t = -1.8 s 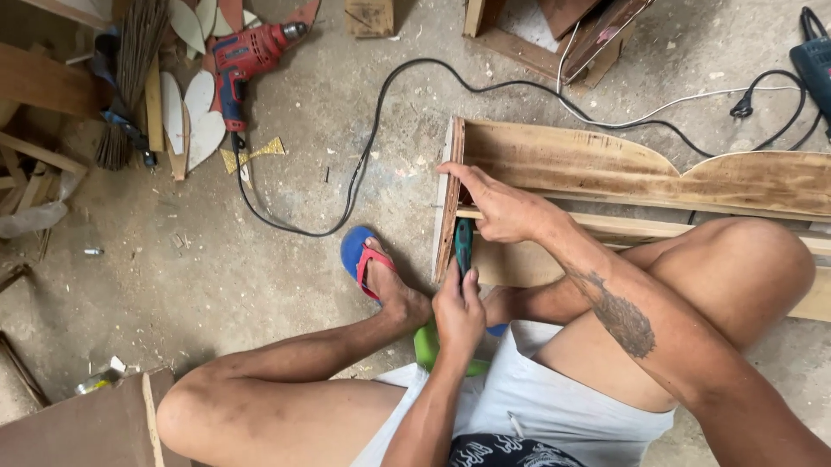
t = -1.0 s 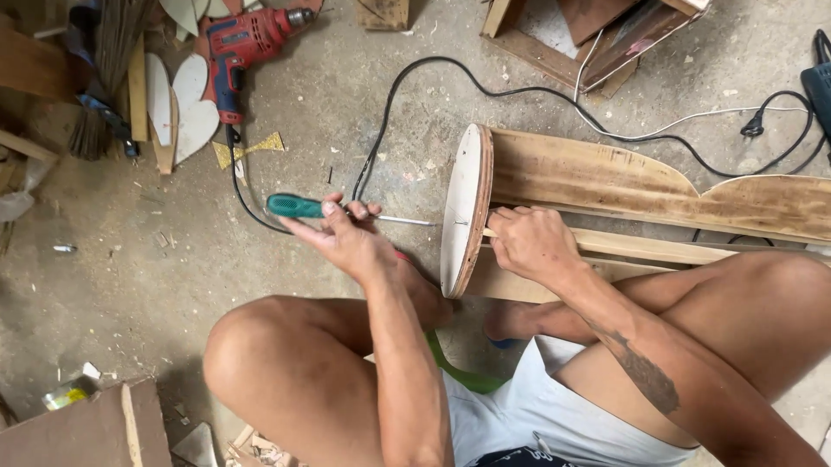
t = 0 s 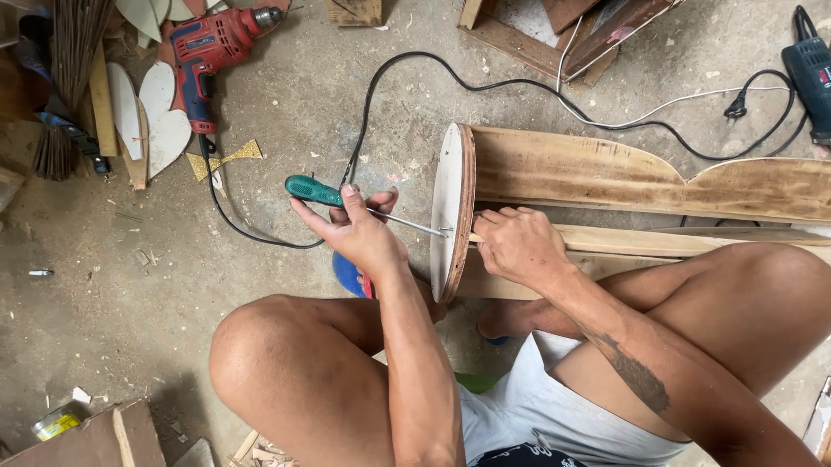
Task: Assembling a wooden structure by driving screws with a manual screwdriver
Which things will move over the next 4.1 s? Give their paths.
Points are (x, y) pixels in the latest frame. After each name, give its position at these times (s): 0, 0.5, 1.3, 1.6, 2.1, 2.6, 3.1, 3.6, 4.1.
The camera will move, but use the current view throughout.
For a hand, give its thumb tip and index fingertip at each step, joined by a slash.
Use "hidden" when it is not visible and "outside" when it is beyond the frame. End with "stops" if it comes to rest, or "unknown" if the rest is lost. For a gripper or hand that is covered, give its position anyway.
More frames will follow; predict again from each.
green-handled screwdriver: (348, 204) (346, 209) (345, 209) (352, 207) (343, 239) (350, 223) (347, 229) (356, 217) (354, 216)
wooden slatted shelf frame: (630, 214) (628, 211) (703, 231) (708, 245) (639, 228) (638, 218) (637, 214) (637, 215) (652, 214)
left hand: (342, 188)/(291, 201) (335, 197)/(292, 211) (335, 193)/(281, 211) (338, 187)/(276, 192) (296, 221)/(271, 226) (290, 193)/(287, 199) (272, 206)/(279, 209) (278, 189)/(289, 176) (269, 193)/(289, 201)
right hand: (488, 236)/(481, 233) (485, 237)/(479, 233) (486, 237)/(487, 236) (494, 247)/(491, 239) (489, 248)/(495, 243) (493, 244)/(494, 237) (497, 240)/(496, 235) (501, 243)/(490, 238) (494, 242)/(485, 233)

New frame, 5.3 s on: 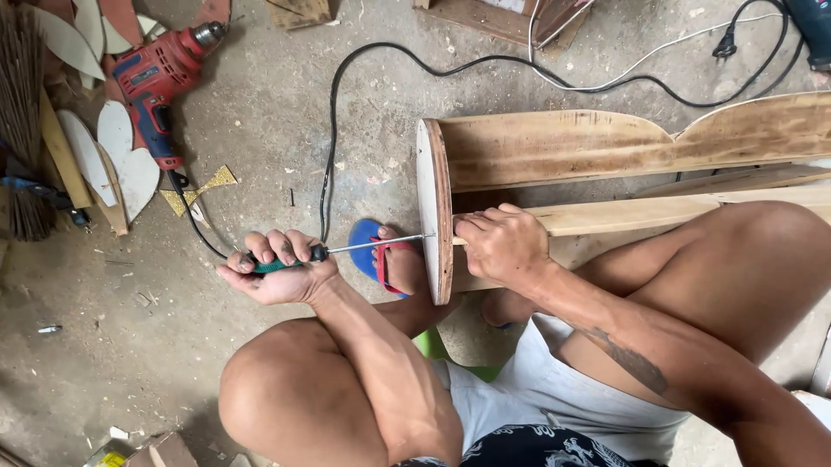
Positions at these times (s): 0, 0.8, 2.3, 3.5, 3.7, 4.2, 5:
green-handled screwdriver: (319, 253) (327, 238) (327, 240) (317, 254) (328, 235) stops
wooden slatted shelf frame: (621, 189) (633, 174) (620, 186) (624, 183) (624, 186) (625, 183) (630, 187)
left hand: (220, 267)/(244, 267) (241, 227)/(256, 216) (238, 234)/(263, 235) (249, 226)/(265, 235) (249, 216)/(265, 217) (240, 229)/(263, 235) (245, 237)/(263, 234)
right hand: (476, 233)/(460, 226) (474, 225)/(464, 221) (497, 236)/(485, 224) stops

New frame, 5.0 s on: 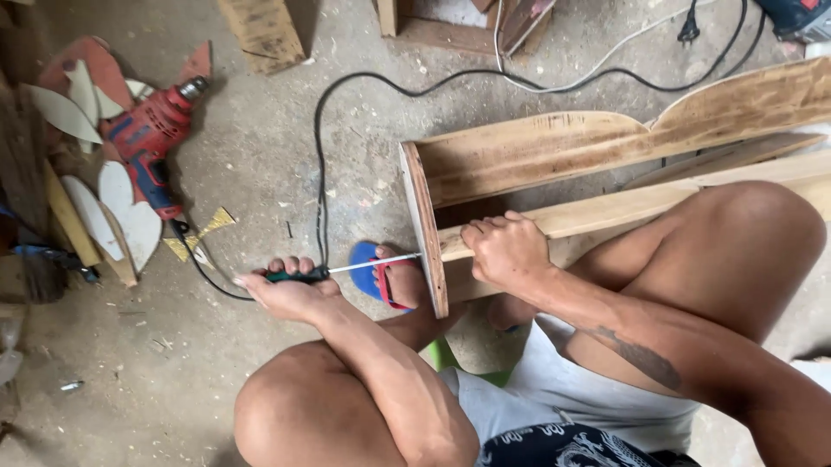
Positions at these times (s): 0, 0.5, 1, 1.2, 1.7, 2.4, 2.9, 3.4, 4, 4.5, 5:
wooden slatted shelf frame: (608, 191) (607, 192) (602, 191) (602, 190) (596, 188) (602, 189) (621, 180) (610, 173) stops
left hand: (240, 277)/(257, 273) (251, 275)/(261, 268) (250, 283)/(260, 270) (232, 296)/(250, 295) (228, 280)/(255, 285) (235, 274)/(260, 283) (248, 260)/(258, 256) (251, 262)/(258, 257) (253, 250)/(252, 257) (255, 245)/(253, 252) (259, 243)/(256, 249)
right hand: (483, 248)/(472, 237) (485, 248)/(473, 239) (486, 248)/(473, 237) (484, 247)/(476, 238) (487, 245)/(479, 239) (481, 245)/(474, 237) (472, 239)/(460, 235) (469, 240)/(453, 240) (465, 232)/(454, 238) (461, 243)/(457, 232) (463, 246)/(458, 239)

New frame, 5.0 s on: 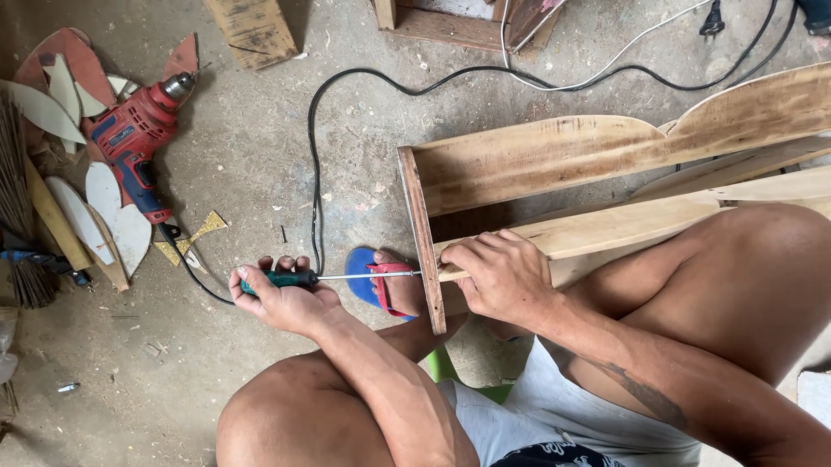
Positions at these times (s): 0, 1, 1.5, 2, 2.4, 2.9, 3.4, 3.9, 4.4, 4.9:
green-handled screwdriver: (309, 279) (309, 290) (309, 287) (309, 286) (306, 282) (312, 284) (315, 285) (312, 287) (312, 293) (314, 298)
wooden slatted shelf frame: (613, 198) (603, 204) (601, 198) (585, 192) stops
left hand: (235, 268)/(233, 273) (226, 284)/(235, 270) (209, 292)/(241, 282) (224, 280)/(225, 264) (222, 264)/(225, 261) (245, 280)/(228, 262) (264, 282)/(233, 261) (249, 281)/(220, 260) (241, 292)/(218, 266) (236, 296)/(241, 273)
right hand: (457, 269)/(451, 261) (486, 265)/(474, 250) (488, 270)/(473, 251) (488, 272)/(470, 250) (490, 276)/(466, 248) (493, 274)/(472, 242) stops

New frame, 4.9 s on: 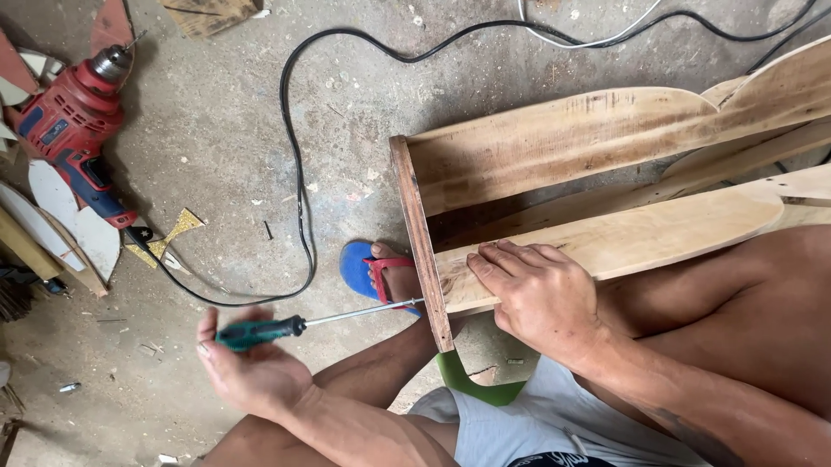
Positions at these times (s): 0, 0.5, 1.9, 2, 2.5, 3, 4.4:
green-handled screwdriver: (296, 326) (294, 342) (288, 314) (289, 313) (302, 334) (294, 325) (276, 303)
wooden slatted shelf frame: (615, 189) (618, 186) (627, 196) (637, 198) (699, 202) (725, 245) (635, 269)
left hand: (203, 340)/(206, 307) (194, 351)/(206, 330) (223, 328)/(185, 292) (229, 323)/(212, 299) (235, 358)/(212, 323) (212, 353)/(206, 324) (177, 312)/(217, 323)
right hand: (503, 290)/(478, 256) (503, 287)/(478, 252) (504, 287)/(477, 255) (507, 284)/(477, 255) (501, 285)/(483, 270) (472, 322)/(457, 267) (311, 320)/(322, 321)

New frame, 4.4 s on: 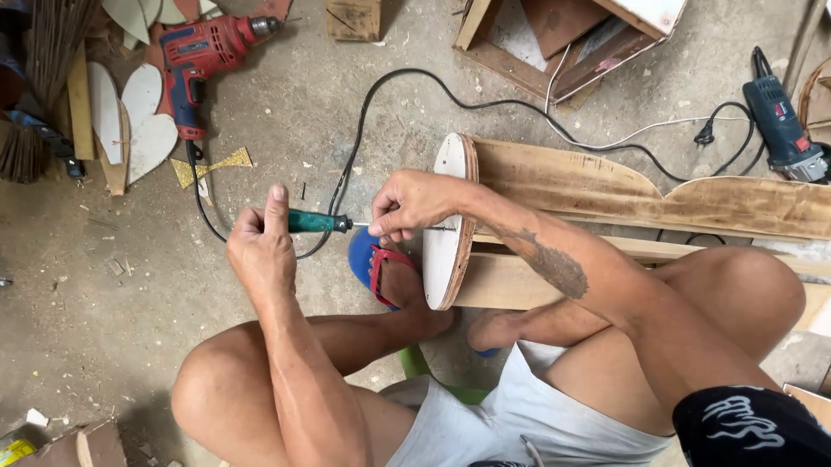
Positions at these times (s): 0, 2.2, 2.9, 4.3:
green-handled screwdriver: (341, 223) hidden (487, 303) (481, 302)
wooden slatted shelf frame: (630, 227) (734, 275) (701, 264) (691, 214)
right hand: (377, 233)/(382, 239) (504, 286)/(460, 246) (506, 254)/(478, 177) (474, 197)/(482, 211)

